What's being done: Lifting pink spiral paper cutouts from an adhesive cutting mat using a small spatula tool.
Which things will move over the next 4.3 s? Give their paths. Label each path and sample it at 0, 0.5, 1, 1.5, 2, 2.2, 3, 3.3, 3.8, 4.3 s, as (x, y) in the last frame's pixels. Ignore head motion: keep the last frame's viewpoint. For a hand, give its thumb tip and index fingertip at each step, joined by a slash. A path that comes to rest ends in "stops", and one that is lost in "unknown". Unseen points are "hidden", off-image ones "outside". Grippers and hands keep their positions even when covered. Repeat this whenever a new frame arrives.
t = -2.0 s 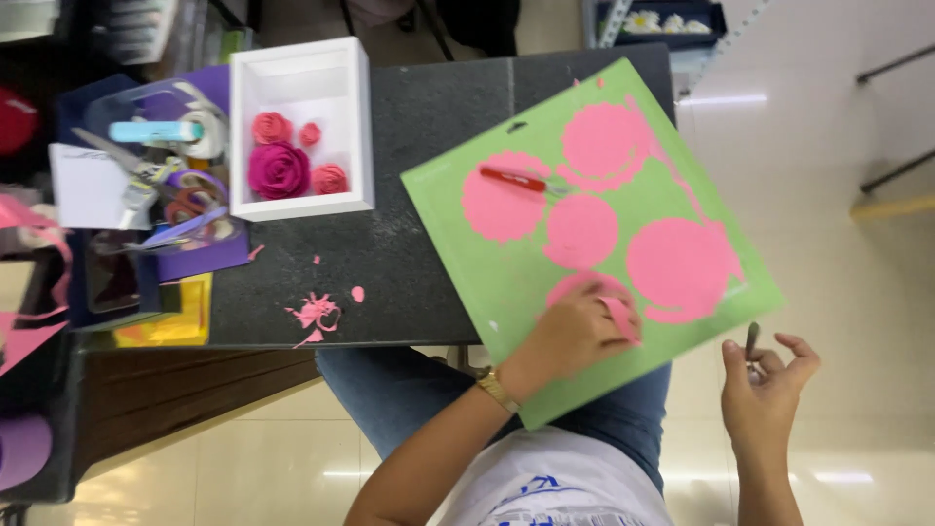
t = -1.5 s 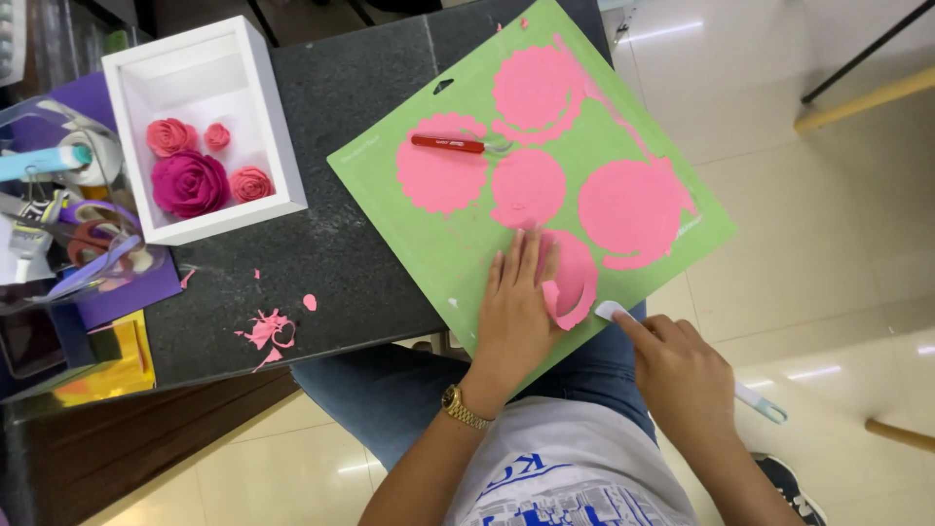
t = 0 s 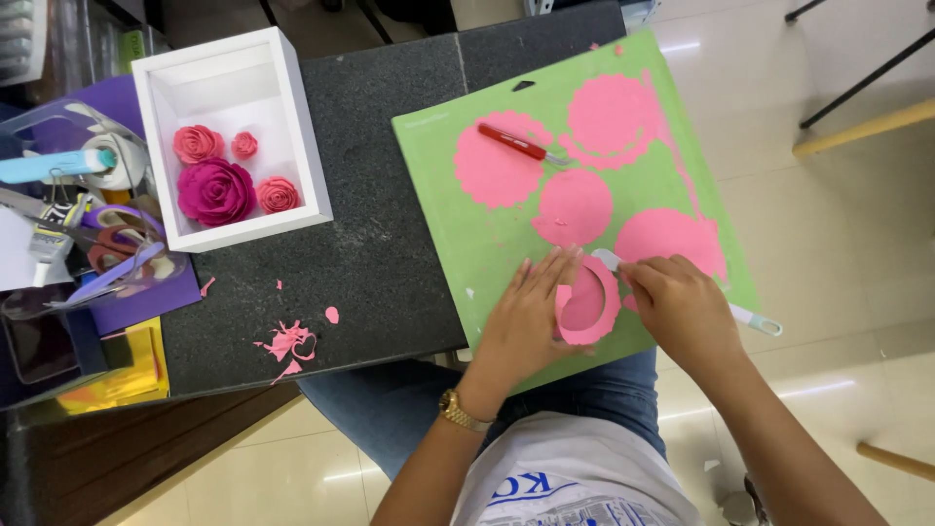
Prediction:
green cutting mat: (573, 209) (576, 208) (585, 216) (601, 232) (643, 263) (638, 253) (631, 260) (624, 276) (616, 284) (583, 283)
small white-handled spatula: (684, 289) (671, 299) (667, 286) (656, 256) (625, 236) (639, 222) (646, 198) stops
pink scalloped spiral paper cutout: (581, 300) (565, 298) (566, 299) (563, 308) (554, 306) (554, 277) (548, 246) (545, 249) (544, 235) (535, 226)
left hand: (592, 352)/(580, 256) (563, 329)/(502, 263) (560, 330)/(505, 260) (546, 330)/(512, 252) (535, 331)/(548, 228) (533, 287)/(562, 195) (518, 271)/(492, 198) (515, 268)/(497, 194) (503, 249)/(483, 174) (547, 253)/(483, 200)
right hand: (634, 279)/(627, 278) (638, 288)/(616, 281) (630, 275)/(615, 275) (614, 263)/(604, 265) (577, 256)/(569, 260) (596, 232)/(589, 231) (604, 207)/(599, 213) (593, 203)/(593, 211) (597, 210)/(586, 208) (605, 200)/(582, 201)

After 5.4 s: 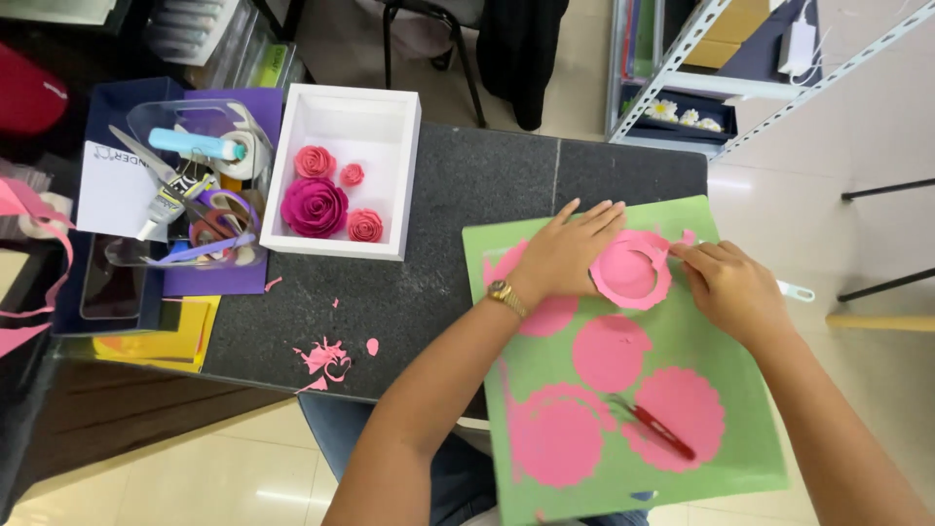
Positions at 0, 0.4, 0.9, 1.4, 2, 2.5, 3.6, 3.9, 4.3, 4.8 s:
green cutting mat: (615, 359) (604, 362) (586, 349) (584, 344) (580, 347) (596, 348) (625, 324) (627, 325) (624, 317) (626, 308)
small white-handled spatula: (733, 272) (756, 343) (772, 351) (759, 346) (763, 355) (787, 398) (734, 475) (742, 482) (760, 457) (750, 411)
pink scalloped spiral paper cutout: (631, 270) (659, 288) (657, 309) (659, 320) (665, 356) (680, 404) (667, 406) (662, 406) (652, 407) (645, 405)
left hand: (619, 304)/(625, 219) (625, 304)/(618, 224) (622, 351)/(600, 259) (619, 359)/(610, 263) (617, 379)/(646, 281) (620, 395)/(691, 322) (634, 289)/(665, 235) (621, 401)/(617, 340) (622, 426)/(611, 344) (609, 421)/(609, 334)
right hand: (690, 268)/(673, 252) (719, 318)/(704, 298) (728, 328)/(716, 320) (723, 325)/(715, 334) (730, 345)/(727, 363) (743, 393)/(723, 392) (713, 454)/(704, 436) (725, 456)/(714, 435) (725, 430)/(710, 417) (706, 399)/(696, 394)

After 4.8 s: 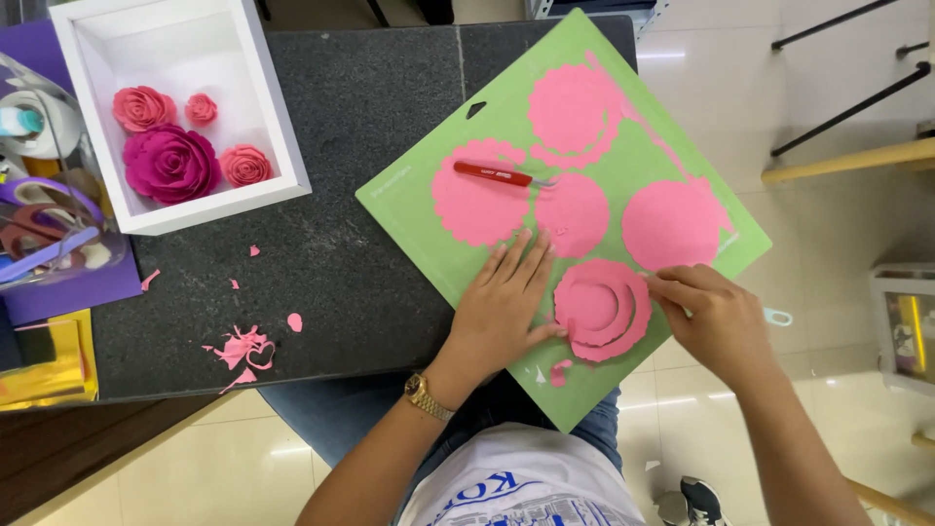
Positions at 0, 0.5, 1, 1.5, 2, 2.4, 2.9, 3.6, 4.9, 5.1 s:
green cutting mat: (567, 216) (593, 233) (602, 234) (627, 264) (619, 276) (605, 265) (594, 288) (534, 267) (522, 259) (527, 253)
small white-handled spatula: (701, 294) (667, 282) (650, 337) (656, 284) (645, 278) (641, 239) (639, 195) (669, 194) (710, 262) (693, 279)
pink scalloped spiral paper cutout: (600, 310) (572, 315) (558, 311) (545, 298) (546, 247) (543, 228) (546, 206) (578, 188) (624, 267) (609, 289)
left hand: (567, 336)/(553, 248) (535, 235)/(545, 202) (534, 351)/(496, 288) (500, 330)/(509, 238) (496, 234)/(503, 179) (539, 325)/(485, 234) (500, 286)/(497, 176) (537, 261)/(514, 163) (568, 312)/(562, 221) (546, 321)/(573, 223)
right hand: (659, 291)/(648, 288) (634, 288)/(620, 288) (615, 320)/(609, 305) (613, 283)/(604, 279) (613, 266)/(606, 255) (609, 231)/(600, 226) (600, 196)/(592, 191) (632, 191)/(628, 184) (670, 269)/(669, 270) (654, 283)/(652, 283)

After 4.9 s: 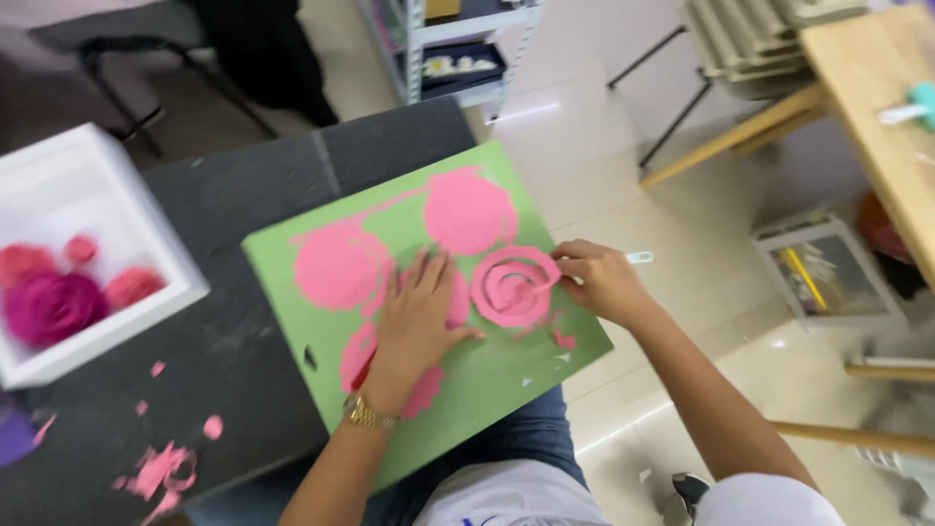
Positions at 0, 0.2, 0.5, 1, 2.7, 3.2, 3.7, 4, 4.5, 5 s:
green cutting mat: (427, 304) (428, 299) (427, 303) (430, 295) (410, 293) stops
small white-handled spatula: (584, 263) (574, 280) (571, 292) (559, 311) (568, 345) (574, 356) (561, 336) (555, 343) (571, 336) (551, 352)
pink scalloped spiral paper cutout: (514, 286) (506, 308) (502, 340) (491, 351) (482, 343) (482, 343) (482, 343) (482, 343) (467, 329) (316, 438)
left hand: (481, 339)/(452, 262) (466, 354)/(462, 262) (451, 364)/(474, 272) (438, 359)/(478, 276) unknown
right hand: (557, 277)/(556, 278) (547, 293)/(545, 294) (547, 311)/(544, 314) (537, 335)/(546, 335) (560, 341)/(544, 327) (567, 356)/(550, 338) (555, 342)/(553, 316) (534, 346)/(540, 352) (550, 336)/(548, 330) (523, 353)/(525, 345)

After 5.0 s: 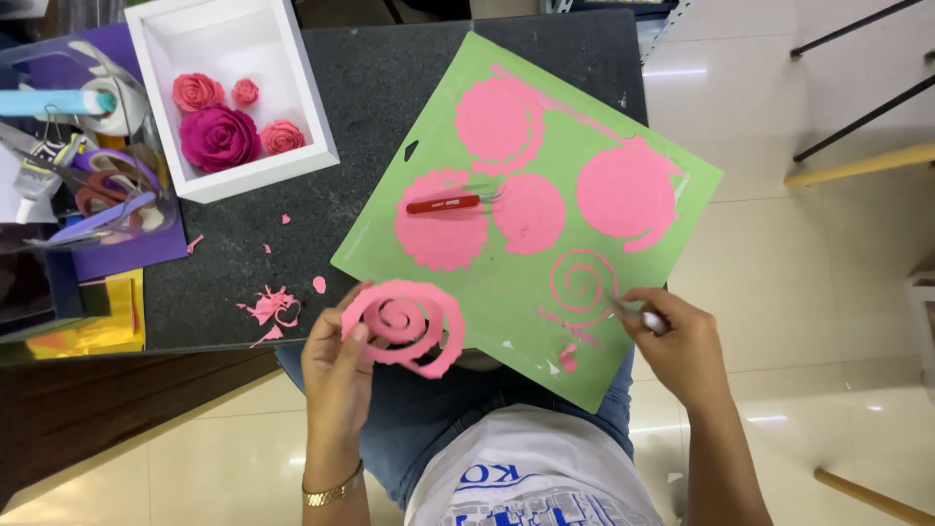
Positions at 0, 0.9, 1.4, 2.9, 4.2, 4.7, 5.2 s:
green cutting mat: (529, 218) (529, 218) (529, 218) (518, 195) (513, 194) (532, 179) (544, 166)
small white-handled spatula: (652, 321) (659, 339) (667, 351) (628, 380) (646, 344) (699, 350) (629, 374)
pink scalloped spiral paper cutout: (405, 324) (408, 162) stops
small pink paper scrap: (568, 358) (523, 324) (274, 243) stops
left hand: (360, 326)/(357, 331) (532, 322)/(532, 314) (501, 303)/(483, 254) (597, 323)/(554, 239) (606, 305)/(545, 228) (601, 333)/(569, 222) (540, 303)/(538, 282)
right hand: (620, 313)/(624, 305) (651, 343)/(643, 319) (663, 345)/(648, 326) (610, 356)/(599, 311) (617, 317)/(599, 281) (643, 333)/(627, 303) (597, 350)/(581, 314)

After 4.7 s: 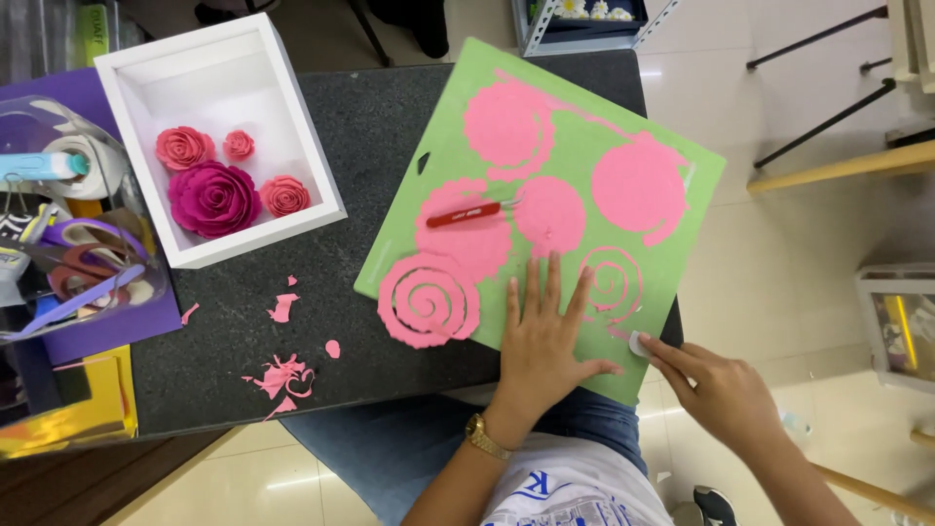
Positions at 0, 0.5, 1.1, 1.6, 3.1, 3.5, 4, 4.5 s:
green cutting mat: (544, 219) (561, 211) (560, 210) (557, 206) (559, 198) stops
small white-handled spatula: (716, 383) (650, 410) (624, 379) (616, 361) (664, 379) (661, 404) (655, 410) (646, 402)
left hand: (622, 372)/(589, 267) (570, 355)/(568, 333) (562, 362)/(571, 351) (560, 359)/(568, 351) (293, 340)/(291, 362) (589, 407)/(577, 372) (584, 360)/(513, 295) (583, 361)/(516, 295)
right hand: (659, 366)/(641, 337) (616, 386)/(598, 350) (593, 358)/(569, 321) (586, 350)/(549, 301) (637, 362)/(623, 328) (622, 377)/(601, 341) (614, 386)/(588, 349) (616, 386)/(581, 337)

